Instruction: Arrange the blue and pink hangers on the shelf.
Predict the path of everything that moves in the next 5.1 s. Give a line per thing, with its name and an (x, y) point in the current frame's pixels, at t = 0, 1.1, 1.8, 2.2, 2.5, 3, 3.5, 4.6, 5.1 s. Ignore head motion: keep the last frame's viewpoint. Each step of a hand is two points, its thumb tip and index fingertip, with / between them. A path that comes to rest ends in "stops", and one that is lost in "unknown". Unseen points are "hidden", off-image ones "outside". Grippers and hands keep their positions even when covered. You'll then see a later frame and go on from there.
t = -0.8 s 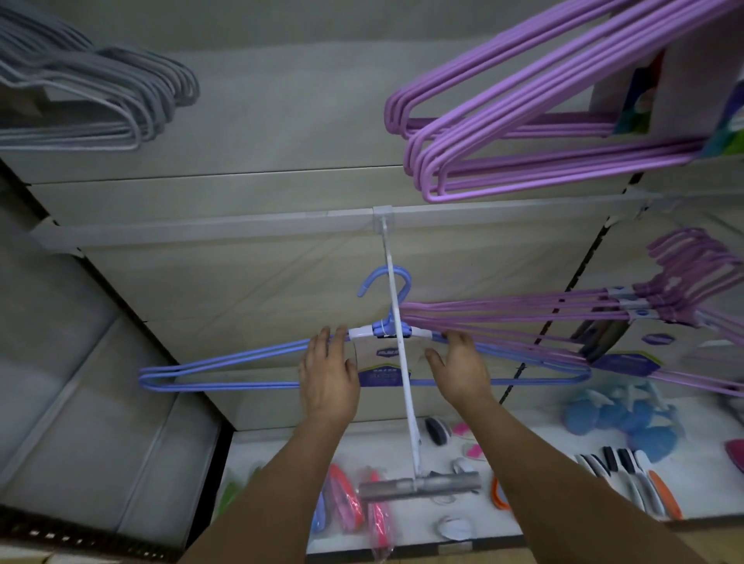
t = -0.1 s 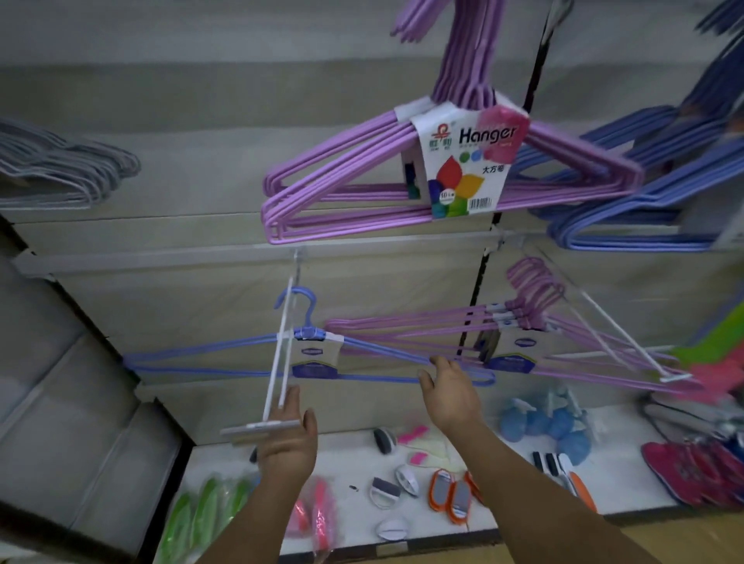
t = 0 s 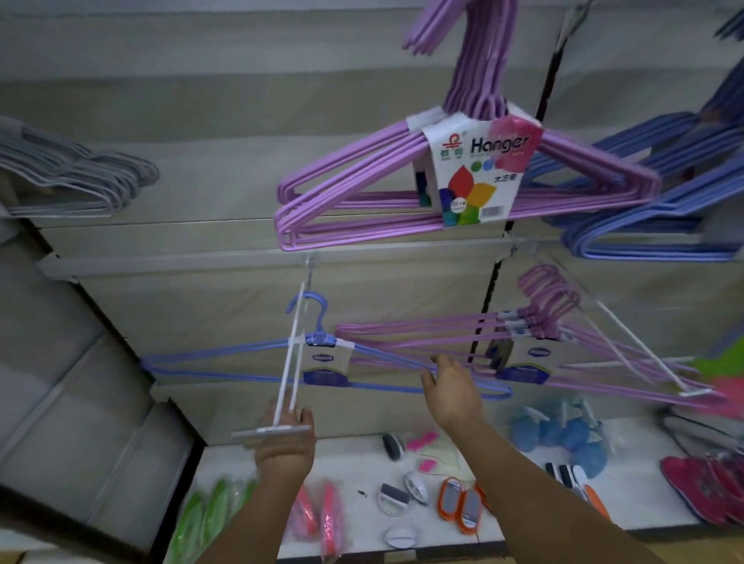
pack of blue hangers with blue and white label: (327, 361) (313, 364) (329, 374) (359, 402) (410, 447) (627, 528) (657, 457) (565, 399) (554, 377)
left hand: (306, 412)/(294, 393) (289, 347)/(288, 339) (297, 349)/(296, 339) (328, 373)/(329, 369) (364, 427)/(365, 413) (567, 469)/(563, 444) (606, 401)/(593, 392) (524, 383)/(512, 377) (510, 359)/(499, 345)
right hand: (424, 365)/(433, 352) (341, 352)/(341, 342) (361, 354)/(357, 348) (399, 386)/(391, 376) (452, 431)/(438, 416) (678, 497)/(650, 475) (713, 433)/(685, 420) (594, 376)/(580, 377) (582, 353)/(576, 342)

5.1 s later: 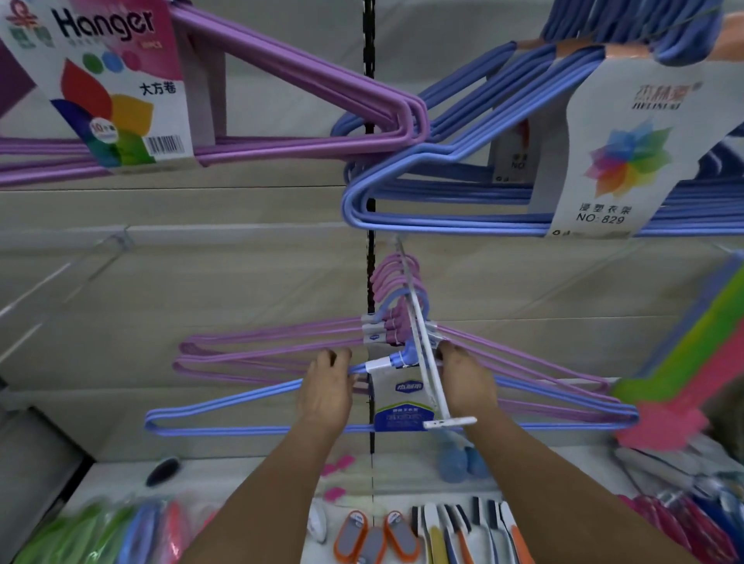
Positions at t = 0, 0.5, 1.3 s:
pack of blue hangers with blue and white label: (403, 394) (399, 376) (397, 371)
left hand: (351, 369)/(346, 352) (380, 371)/(346, 321) (374, 351)/(349, 323)
right hand: (437, 364)/(438, 351) (428, 350)/(433, 317) (423, 343)/(429, 318)

